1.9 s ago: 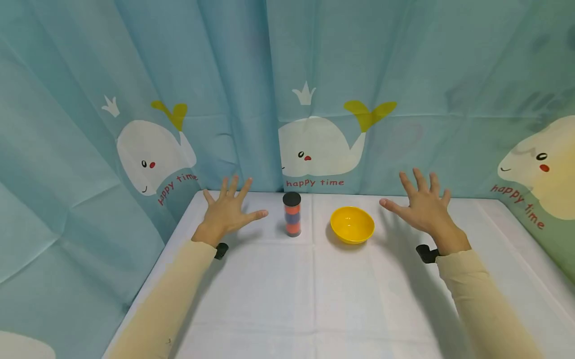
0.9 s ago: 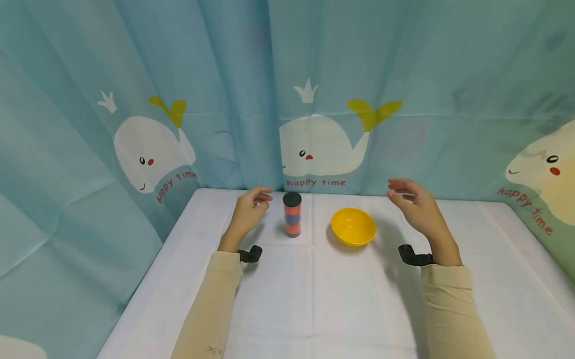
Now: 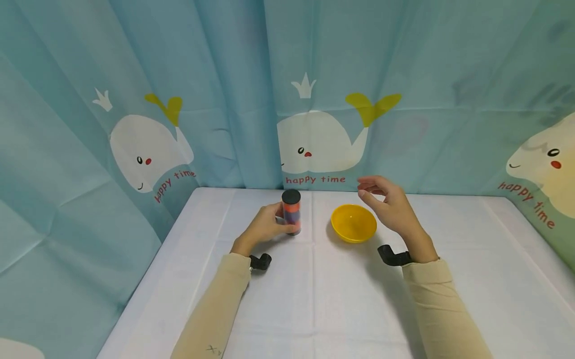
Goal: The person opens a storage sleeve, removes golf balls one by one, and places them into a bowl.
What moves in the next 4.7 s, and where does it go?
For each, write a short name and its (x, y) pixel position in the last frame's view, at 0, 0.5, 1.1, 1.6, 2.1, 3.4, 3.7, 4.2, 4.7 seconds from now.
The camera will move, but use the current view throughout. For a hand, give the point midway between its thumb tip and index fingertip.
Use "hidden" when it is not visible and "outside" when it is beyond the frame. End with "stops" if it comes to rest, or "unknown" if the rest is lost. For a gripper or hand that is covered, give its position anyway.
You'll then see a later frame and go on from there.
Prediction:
clear plastic storage sleeve: (292, 214) (292, 214) (300, 207) (307, 207) (306, 208) (305, 205) (304, 206) stops
black round cap: (291, 196) (292, 196) (311, 195) (323, 197) (328, 196) (331, 197) (331, 198) stops
orange golf ball: (291, 207) (292, 207) (305, 203) (314, 203) (317, 202) (320, 201) (320, 203) stops
blue golf ball: (292, 216) (292, 216) (297, 209) (303, 210) (304, 208) (302, 205) (302, 207) stops
orange golf ball: (294, 226) (294, 225) (289, 216) (292, 216) (291, 213) (285, 208) (284, 209) stops
left hand: (296, 220) (298, 219) (304, 214) (310, 214) (308, 214) (304, 207) stops
right hand: (358, 187) (340, 194) (334, 194) (325, 196) (324, 198) (329, 198) (329, 200) stops

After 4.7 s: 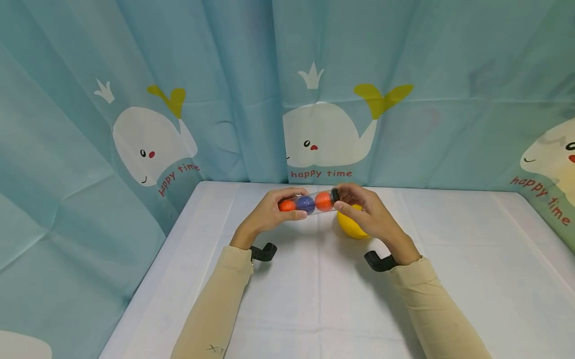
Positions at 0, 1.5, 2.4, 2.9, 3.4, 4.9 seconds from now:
clear plastic storage sleeve: (307, 203) (291, 192) (285, 188) (282, 187) (283, 187) (286, 190)
black round cap: (335, 196) (336, 195) (324, 204) (307, 217) (306, 225) (307, 236)
orange golf ball: (324, 201) (307, 188) (301, 183) (297, 180) (299, 182) (302, 185)
blue golf ball: (305, 204) (288, 193) (283, 189) (279, 188) (281, 188) (283, 191)
orange golf ball: (287, 205) (270, 197) (265, 194) (262, 193) (263, 194) (266, 195)
left hand: (308, 206) (289, 196) (284, 191) (281, 189) (281, 190) (284, 193)
right hand: (333, 199) (335, 197) (323, 207) (308, 219) (307, 227) (307, 237)

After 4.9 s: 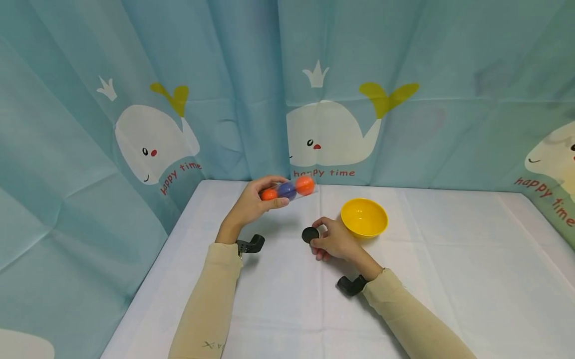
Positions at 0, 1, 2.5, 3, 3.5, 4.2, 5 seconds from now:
clear plastic storage sleeve: (289, 189) (300, 199) (310, 197) (313, 198) (312, 197) stops
orange golf ball: (305, 184) (318, 197) (329, 196) (338, 198) (345, 197) (347, 198) (360, 195)
blue golf ball: (287, 190) (297, 199) (308, 196) (317, 198) (324, 197) (309, 195) (306, 196)
orange golf ball: (270, 194) (280, 200) (290, 196) (298, 196) (304, 196) (289, 195) (288, 196)
left hand: (288, 193) (297, 201) (309, 199) stops
right hand: (310, 237) (341, 201) (340, 199) (338, 201) (341, 201) (344, 202) (356, 199)

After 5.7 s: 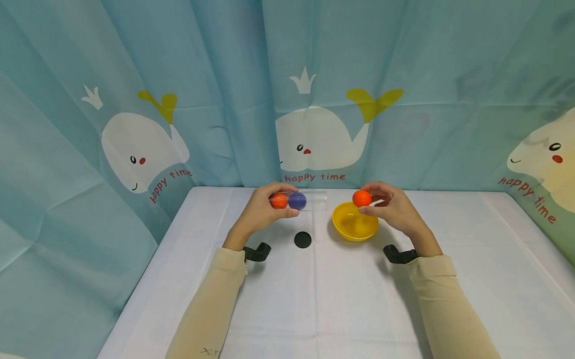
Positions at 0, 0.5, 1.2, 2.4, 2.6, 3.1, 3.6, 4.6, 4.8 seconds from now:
orange golf ball: (362, 198) (364, 202) (362, 205) (351, 220) (347, 225) stops
blue golf ball: (297, 200) (297, 201) (297, 201) (299, 203) (299, 203) (299, 203) (302, 202) (334, 203) (335, 203)
orange golf ball: (279, 200) (279, 201) (279, 201) (281, 202) (281, 202) (281, 202) (283, 202) (314, 203) (315, 203)
right hand: (361, 201) (364, 204) (362, 206) (356, 213) (356, 211) (360, 206) (358, 201) (335, 205) (336, 205)

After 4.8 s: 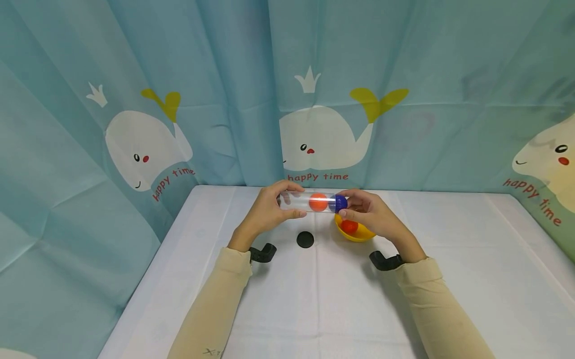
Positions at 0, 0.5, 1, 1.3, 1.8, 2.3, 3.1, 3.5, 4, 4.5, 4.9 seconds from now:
blue golf ball: (339, 203) (341, 203) (343, 200) (349, 198) (361, 195) (368, 193) (369, 196) (368, 199) (365, 206) (364, 210) (361, 218)
orange golf ball: (318, 202) (320, 202) (320, 199) (320, 198) (320, 198) (315, 197) (283, 198) stops
right hand: (339, 205) (340, 205) (343, 204) (349, 200) (360, 197) (368, 195) (369, 198) (368, 200) (365, 206) (363, 211) (365, 212)

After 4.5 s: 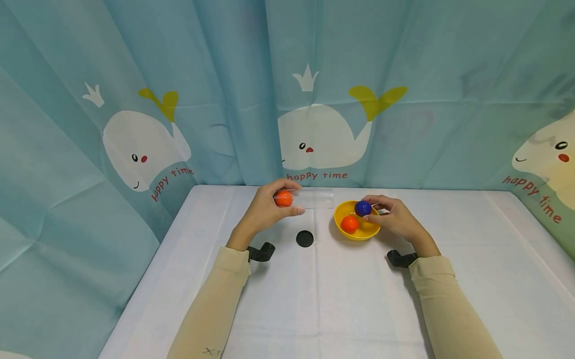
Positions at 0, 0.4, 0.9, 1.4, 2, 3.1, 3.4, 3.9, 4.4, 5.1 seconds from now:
blue golf ball: (363, 208) (360, 217) (363, 225) stops
orange golf ball: (284, 199) (285, 199) (284, 199) (285, 200) (304, 200) (319, 202) (320, 203) (334, 205) (339, 203) (347, 201)
right hand: (363, 210) (364, 211) (369, 204) (357, 200) (339, 204) (336, 205) (335, 206) (334, 207) (337, 207) (346, 206)

